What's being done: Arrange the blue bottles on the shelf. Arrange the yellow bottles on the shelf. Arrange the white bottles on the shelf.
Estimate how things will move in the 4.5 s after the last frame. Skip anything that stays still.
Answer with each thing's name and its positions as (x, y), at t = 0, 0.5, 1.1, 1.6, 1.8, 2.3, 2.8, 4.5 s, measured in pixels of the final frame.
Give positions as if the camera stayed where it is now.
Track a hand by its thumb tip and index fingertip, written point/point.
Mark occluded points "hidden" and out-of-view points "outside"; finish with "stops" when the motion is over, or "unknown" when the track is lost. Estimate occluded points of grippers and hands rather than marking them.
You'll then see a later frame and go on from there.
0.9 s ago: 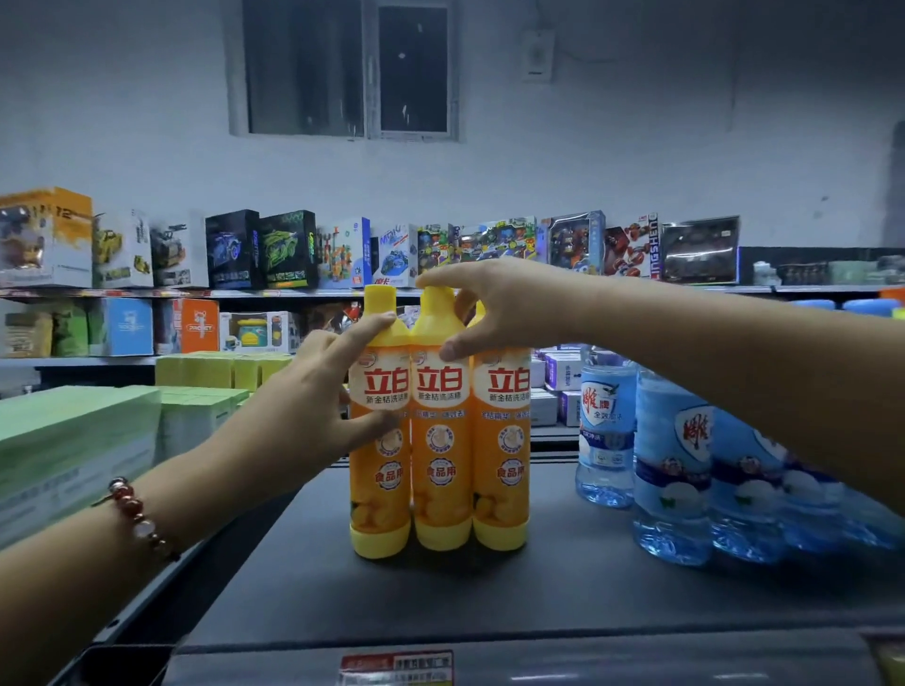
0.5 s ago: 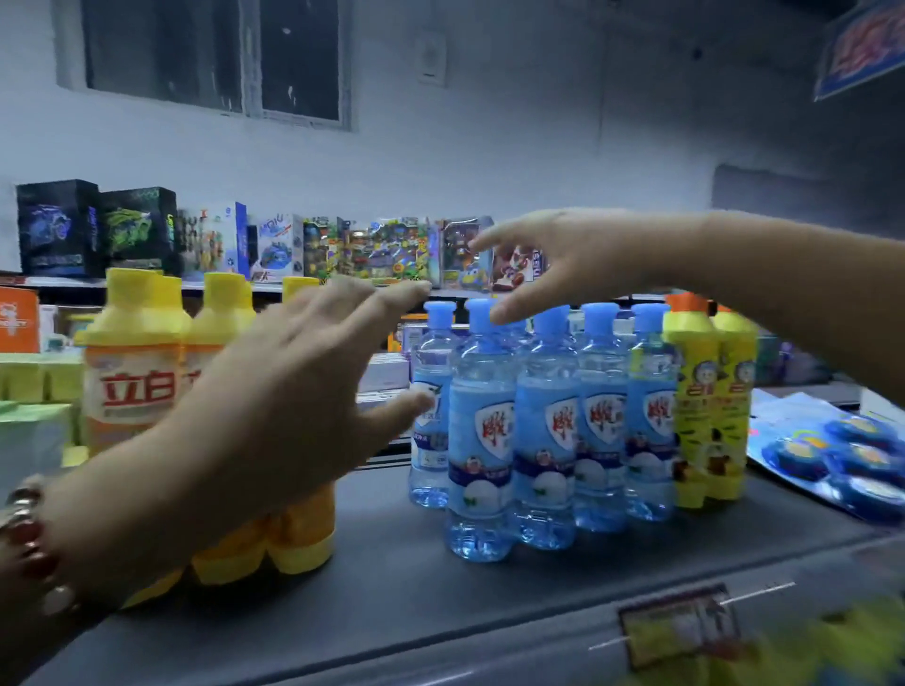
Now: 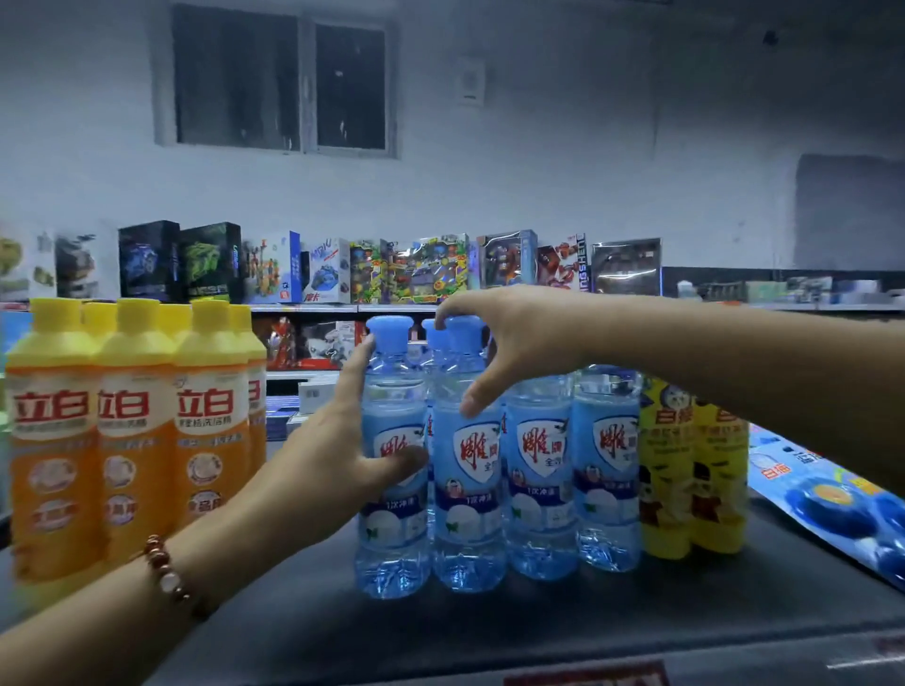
yellow bottle with orange cap: (665, 438) (665, 438) (665, 438) (665, 438) (665, 438) (664, 437) (811, 440) hidden
yellow bottle with orange cap: (718, 438) (718, 438) (718, 438) (718, 438) (718, 438) (726, 432) (841, 433) hidden
left hand: (434, 449)/(376, 322) (473, 475)/(435, 333) (482, 486)/(470, 351) (630, 411)/(598, 302) (729, 355)/(679, 259) (715, 367)/(685, 278) outside outside
right hand: (460, 411)/(429, 317) (542, 403)/(502, 340) (617, 408)/(573, 346) (646, 336)/(646, 235) (708, 462)/(724, 404) (692, 500)/(692, 468) outside outside

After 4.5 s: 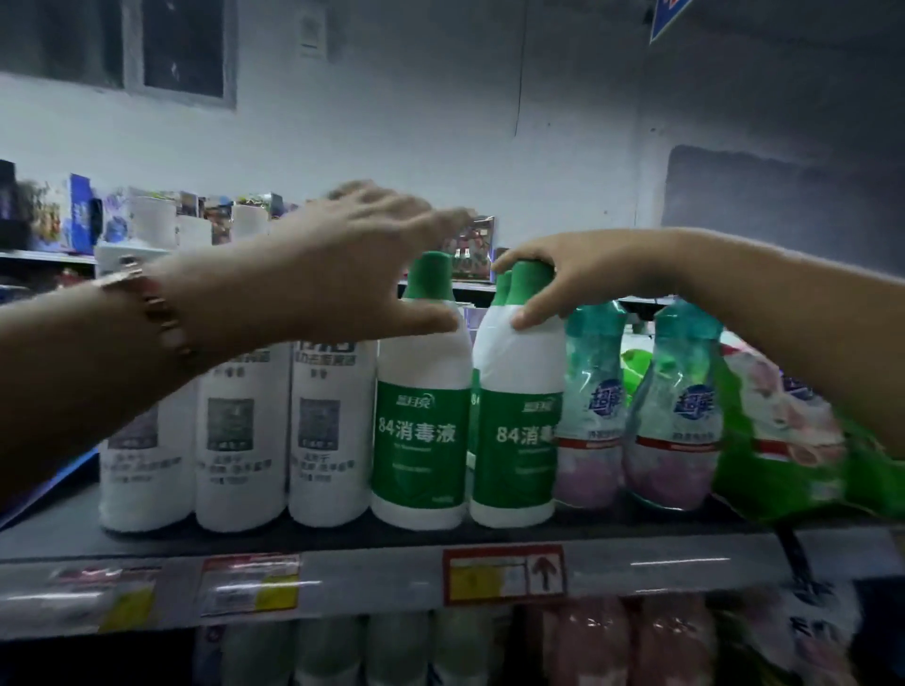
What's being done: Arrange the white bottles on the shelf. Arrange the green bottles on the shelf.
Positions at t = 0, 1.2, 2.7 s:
green and white disinfectant bottle: (519, 399) (581, 416) hidden
left hand: (472, 312)/(472, 197) outside/(592, 650) outside
right hand: (515, 325)/(493, 274) (667, 622)/(641, 536) outside

